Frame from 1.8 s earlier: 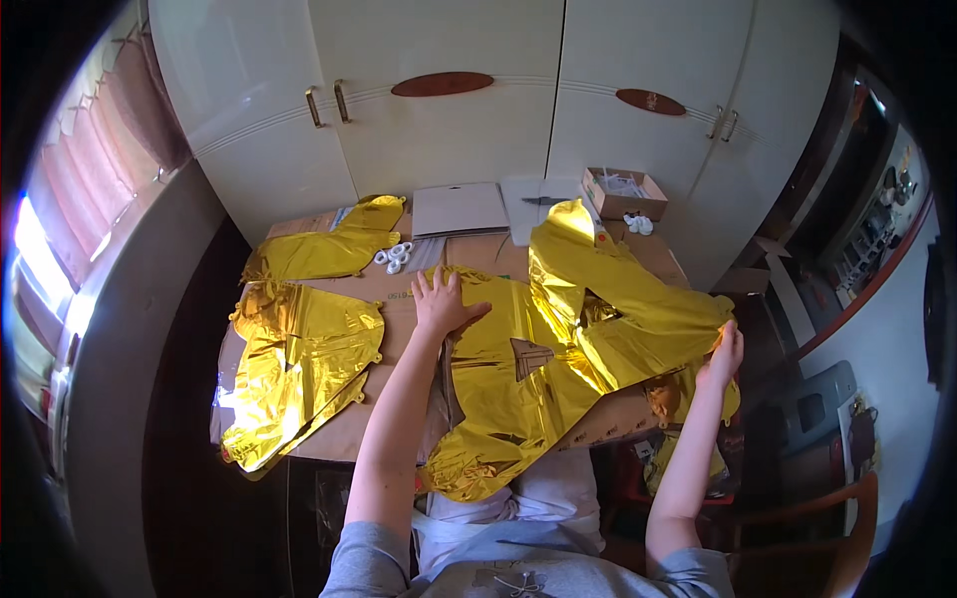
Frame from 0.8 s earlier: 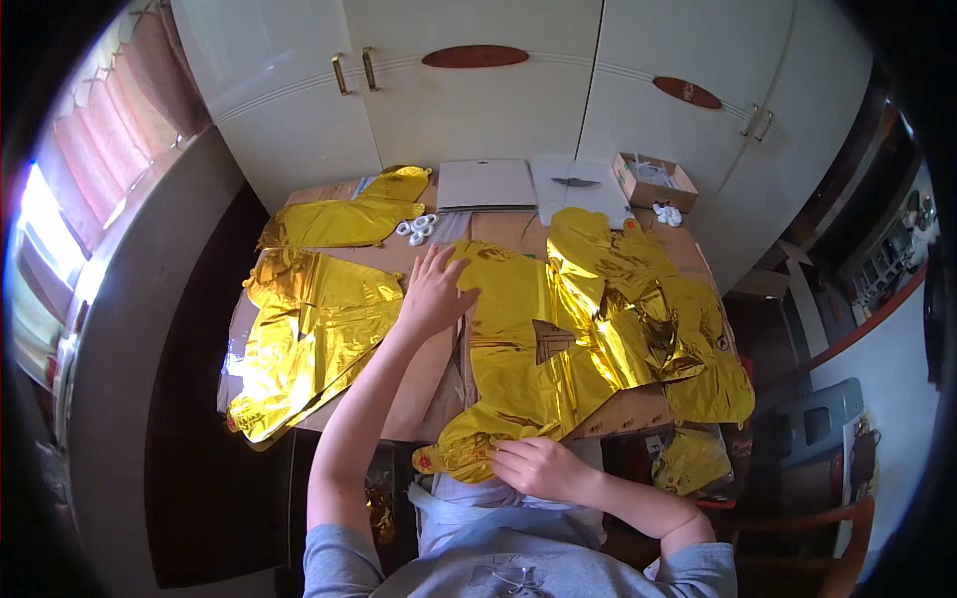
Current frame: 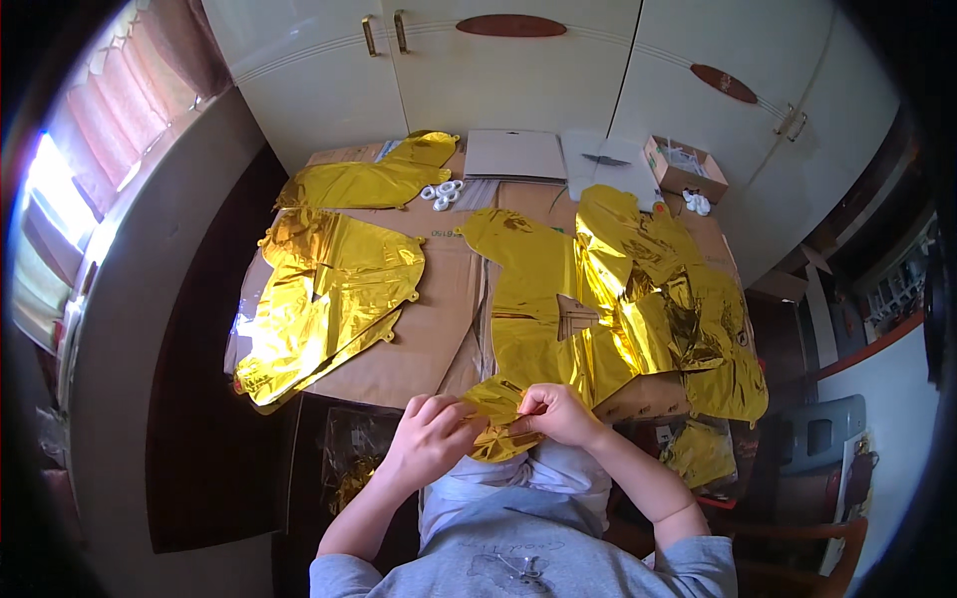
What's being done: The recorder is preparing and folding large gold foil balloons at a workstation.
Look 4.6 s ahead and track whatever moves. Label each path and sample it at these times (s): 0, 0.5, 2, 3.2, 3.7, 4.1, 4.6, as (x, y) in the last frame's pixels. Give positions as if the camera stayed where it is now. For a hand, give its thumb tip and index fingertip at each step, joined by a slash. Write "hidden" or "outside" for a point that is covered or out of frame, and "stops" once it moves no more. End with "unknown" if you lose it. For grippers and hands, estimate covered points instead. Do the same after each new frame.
gold foil balloon: (538, 332) (539, 332) (569, 299) (650, 273) (676, 292) (670, 298) (661, 289)
left hand: (471, 436)/(480, 420) (460, 426)/(468, 415) (530, 391)/(523, 373) (550, 291)/(536, 239) unknown
right hand: (508, 423)/(526, 421) (514, 418)/(521, 420) (616, 300)/(610, 294) (754, 293)/(747, 282) (755, 346)/(752, 352) (738, 367)/(751, 368) (522, 449)/(515, 441)

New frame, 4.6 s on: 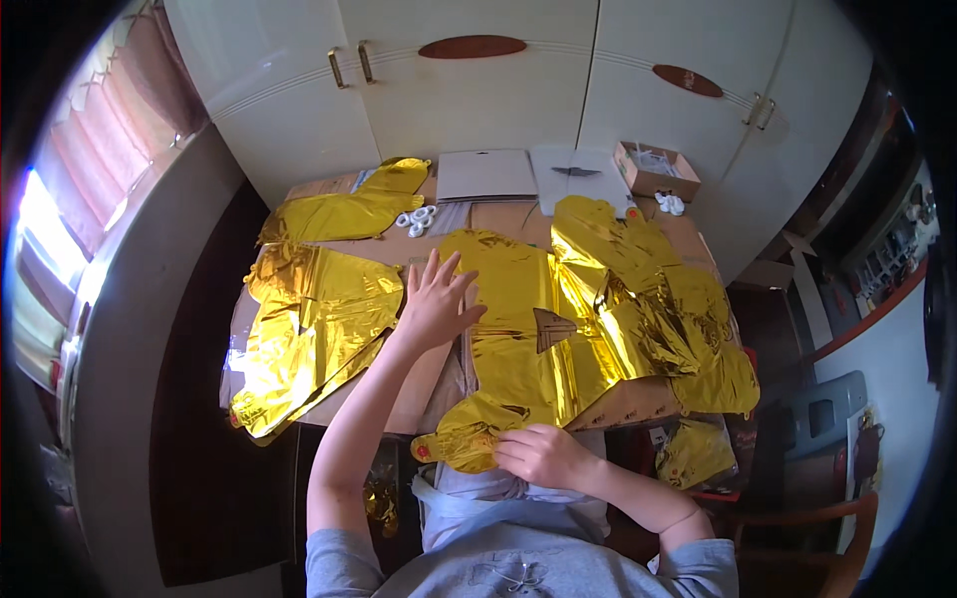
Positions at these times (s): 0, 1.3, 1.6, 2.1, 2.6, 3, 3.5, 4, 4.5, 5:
gold foil balloon: (519, 351) (520, 345) (520, 343) (519, 344) (519, 346) (522, 333) (565, 281) (601, 279) (636, 282) (660, 324)
left hand: (481, 309)/(471, 271) (461, 442)/(472, 428) (480, 443)/(505, 416) (484, 447)/(489, 433) (474, 454)/(473, 447) (479, 468)/(473, 457) (531, 357)/(518, 327) (524, 292)/(492, 265) (521, 298)/(488, 250) (521, 294)/(488, 250)
right hand: (511, 463)/(504, 456) (504, 413)/(518, 410) (504, 422)/(518, 416) (508, 416)/(521, 412) (515, 391)/(529, 391) (551, 351)/(555, 358) (624, 270)/(622, 278) (692, 294)/(681, 291) (739, 312)/(728, 306) (739, 380)/(741, 380)

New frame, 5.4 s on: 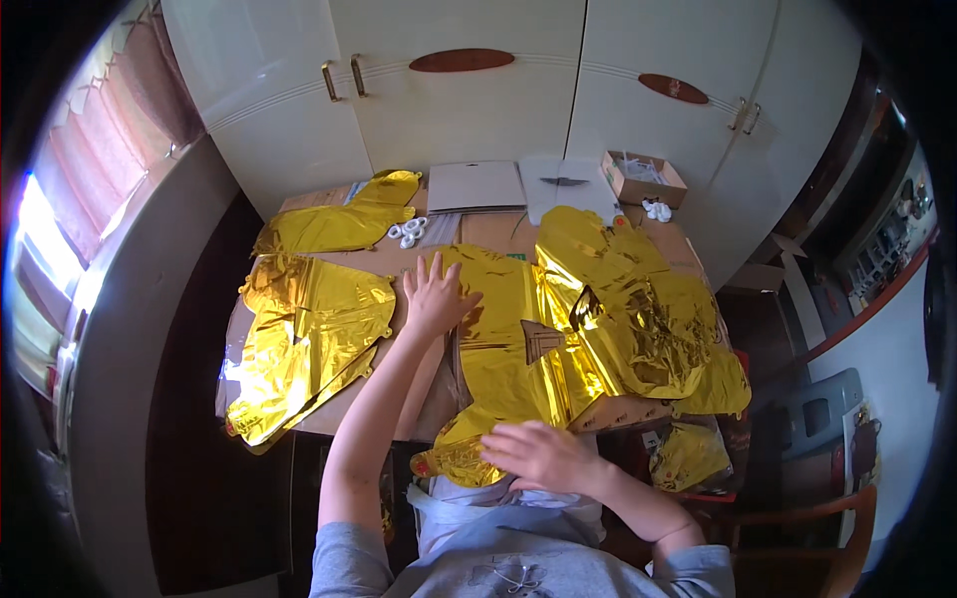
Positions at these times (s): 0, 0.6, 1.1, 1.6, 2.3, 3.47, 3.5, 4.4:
gold foil balloon: (508, 359) (500, 349) (550, 293) (590, 288) (648, 316) (618, 308) stops
gold foil balloon: hidden hidden (507, 376) (507, 376) (507, 376) (503, 355) stops
left hand: (477, 298)/(454, 264) (434, 387)/(434, 366) (511, 381)/(506, 350) (497, 317)/(479, 274) unknown
right hand: (511, 477)/(494, 454) (515, 402)/(513, 398) (615, 310)/(612, 298) (680, 293)/(674, 279) (732, 365)/(729, 355) (504, 459)/(510, 452) stops

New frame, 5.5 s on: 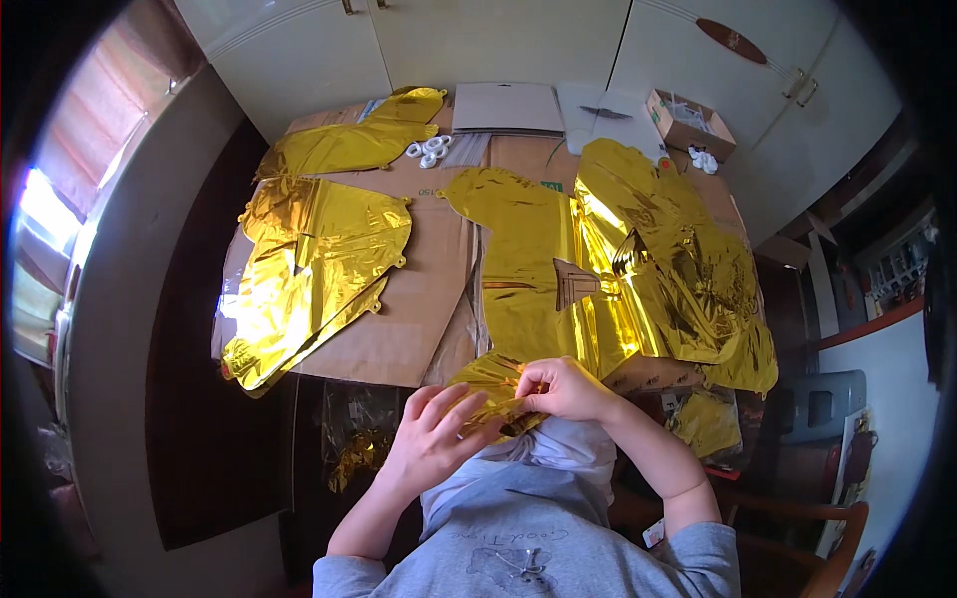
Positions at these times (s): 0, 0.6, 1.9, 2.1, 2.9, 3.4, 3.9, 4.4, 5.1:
gold foil balloon: (534, 302) (533, 302) (598, 243) (615, 240) (685, 273) (669, 267) stops
gold foil balloon: hidden hidden (533, 354) (533, 354) (533, 354) (533, 354) (536, 302) (538, 290) (612, 247)
left hand: (480, 434)/(497, 424) (483, 448)/(486, 434) (543, 267)/(534, 247) (546, 247)/(516, 211) (540, 235)/(514, 190) (521, 231)/(503, 192) (462, 301)/(458, 268) (470, 389)/(475, 370) (519, 375)/(511, 356)
right hand: (518, 406)/(520, 401) (518, 378)/(522, 386) (695, 271)/(686, 267) (719, 301)/(712, 278) (769, 343)/(766, 327) (687, 376)/(723, 368) (527, 413)/(526, 413) (533, 361)/(537, 361) (693, 266)/(682, 244)

